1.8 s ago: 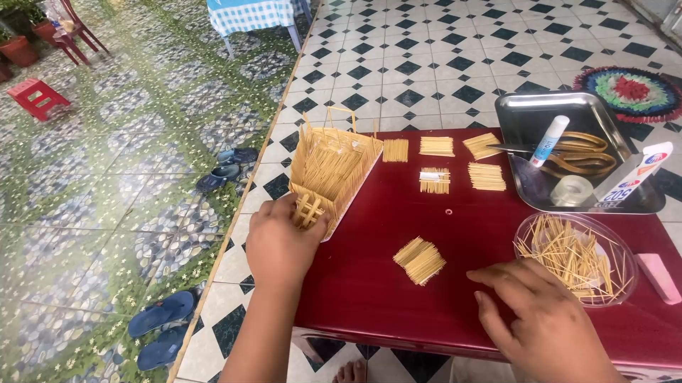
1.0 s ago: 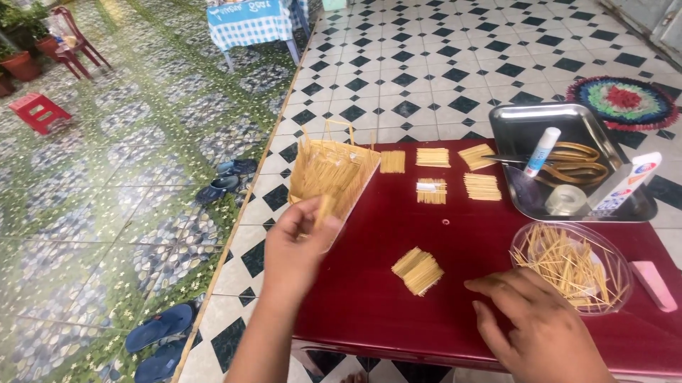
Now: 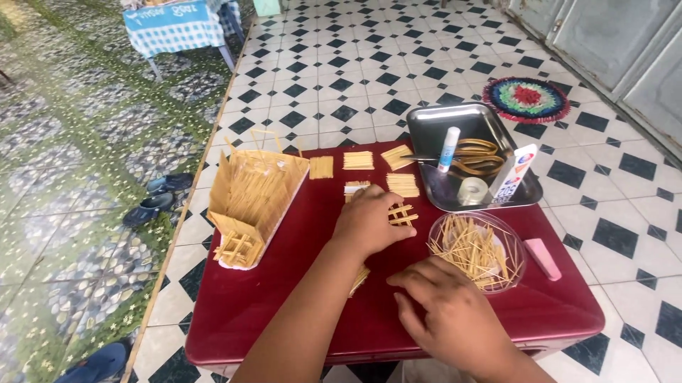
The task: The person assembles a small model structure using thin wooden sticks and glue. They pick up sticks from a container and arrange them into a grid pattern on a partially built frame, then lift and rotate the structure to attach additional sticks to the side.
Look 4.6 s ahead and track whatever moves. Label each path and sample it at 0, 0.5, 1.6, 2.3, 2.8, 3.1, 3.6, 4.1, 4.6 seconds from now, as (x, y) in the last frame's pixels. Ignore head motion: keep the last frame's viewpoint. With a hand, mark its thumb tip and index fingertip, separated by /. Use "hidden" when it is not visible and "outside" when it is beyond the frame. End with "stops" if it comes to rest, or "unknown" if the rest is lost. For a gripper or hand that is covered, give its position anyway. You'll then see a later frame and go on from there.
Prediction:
left hand: (416, 232)/(400, 199) (394, 206)/(388, 188) (222, 264)/(216, 253) (222, 259)/(224, 264) (221, 259)/(224, 263) (220, 259)/(222, 263) (219, 259)/(219, 263) (221, 256)/(220, 262) (245, 254)/(218, 256)

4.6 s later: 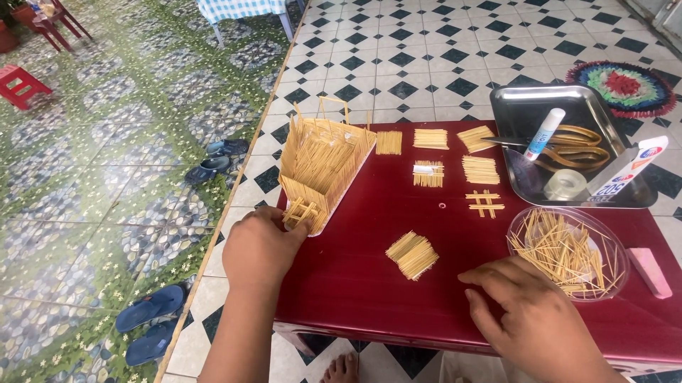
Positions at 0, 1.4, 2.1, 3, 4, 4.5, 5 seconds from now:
left hand: (308, 222)/(281, 220) (315, 220)/(279, 220) (313, 222)/(281, 220) (319, 217)/(288, 203) (318, 217)/(288, 200) (318, 216)/(288, 201) (322, 223)/(280, 212)

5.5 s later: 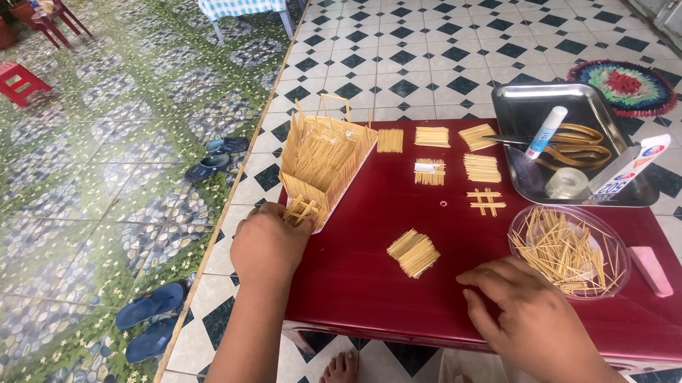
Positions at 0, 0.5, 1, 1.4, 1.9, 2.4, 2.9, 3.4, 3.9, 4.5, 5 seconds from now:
left hand: (313, 221)/(282, 213) (311, 221)/(282, 211) (312, 220)/(283, 212) (312, 219)/(282, 212) (312, 220)/(284, 213) (313, 214)/(285, 204) (320, 215)/(288, 200) stops

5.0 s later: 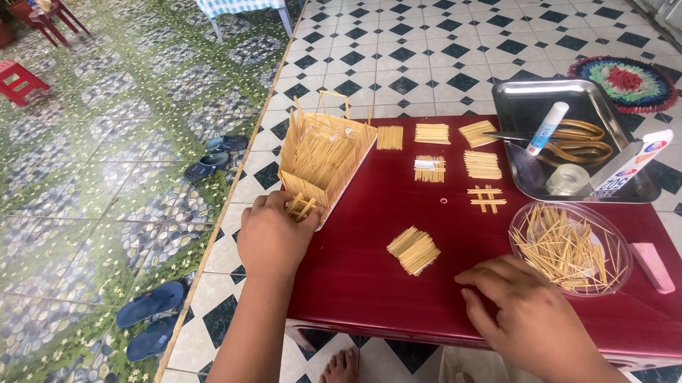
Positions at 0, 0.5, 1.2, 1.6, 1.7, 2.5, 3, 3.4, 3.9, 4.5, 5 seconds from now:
left hand: (318, 213)/(289, 197) (319, 212)/(290, 194) (319, 212)/(293, 196) (318, 212)/(295, 196) (318, 212)/(295, 196) (298, 212)/(295, 202) (302, 215)/(304, 207) (302, 211)/(298, 206) (307, 211)/(288, 204) (426, 271)/(400, 244) (400, 254)/(400, 244)

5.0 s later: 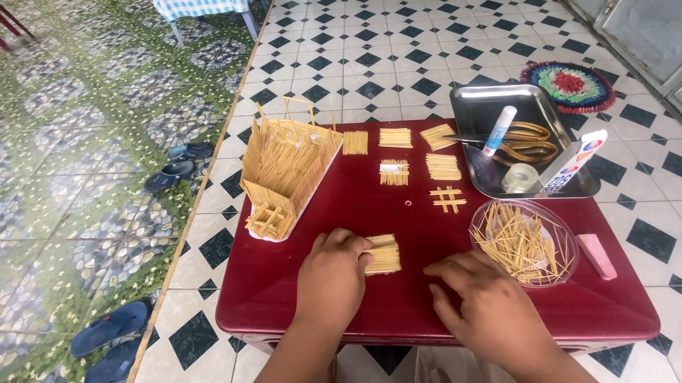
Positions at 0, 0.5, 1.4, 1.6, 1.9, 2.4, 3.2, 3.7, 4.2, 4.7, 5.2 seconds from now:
square panel of sticks: (380, 254) (384, 253) (376, 255) (376, 255) (376, 255) (376, 255) (376, 255) (376, 255) (376, 255) (377, 253) (370, 236)
left hand: (369, 257)/(368, 247) (393, 271)/(382, 238) (273, 230)/(242, 207) (272, 230)/(243, 207) (275, 231)/(245, 206) (285, 219)/(248, 192) (282, 220)/(249, 192) (282, 218)/(250, 192) (293, 234)/(243, 207) (401, 273)/(357, 225) (385, 252)/(352, 210)

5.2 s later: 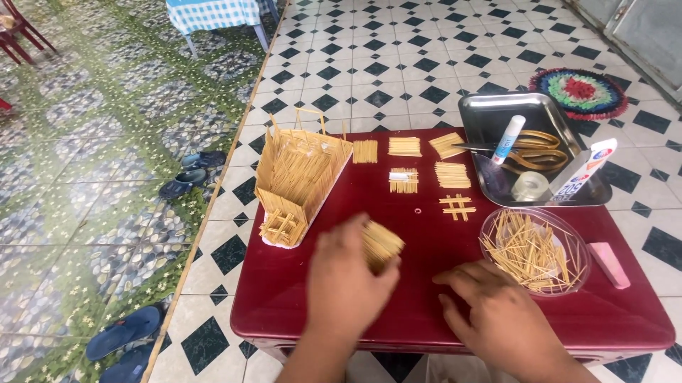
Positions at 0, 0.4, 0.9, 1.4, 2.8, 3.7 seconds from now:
small stick lattice grid: (280, 227) (280, 227) (278, 226) (280, 227) (431, 332) (430, 331)
boat-shaped stick model: (299, 180) (299, 180) (297, 178) (299, 176) (386, 265) (384, 263)
square panel of sticks: (380, 244) (244, 198) (231, 194) (221, 193) (290, 208) (287, 207)
left hand: (396, 259)/(363, 217) (261, 200)/(213, 184) (253, 197)/(205, 183) (243, 196)/(196, 183) (281, 203)/(261, 195) (298, 239)/(304, 214)
right hand: (443, 300)/(437, 282) (384, 280)/(382, 258) (297, 211)/(307, 188) (301, 218)/(309, 214) (486, 296)/(471, 259) (462, 321)/(444, 307)

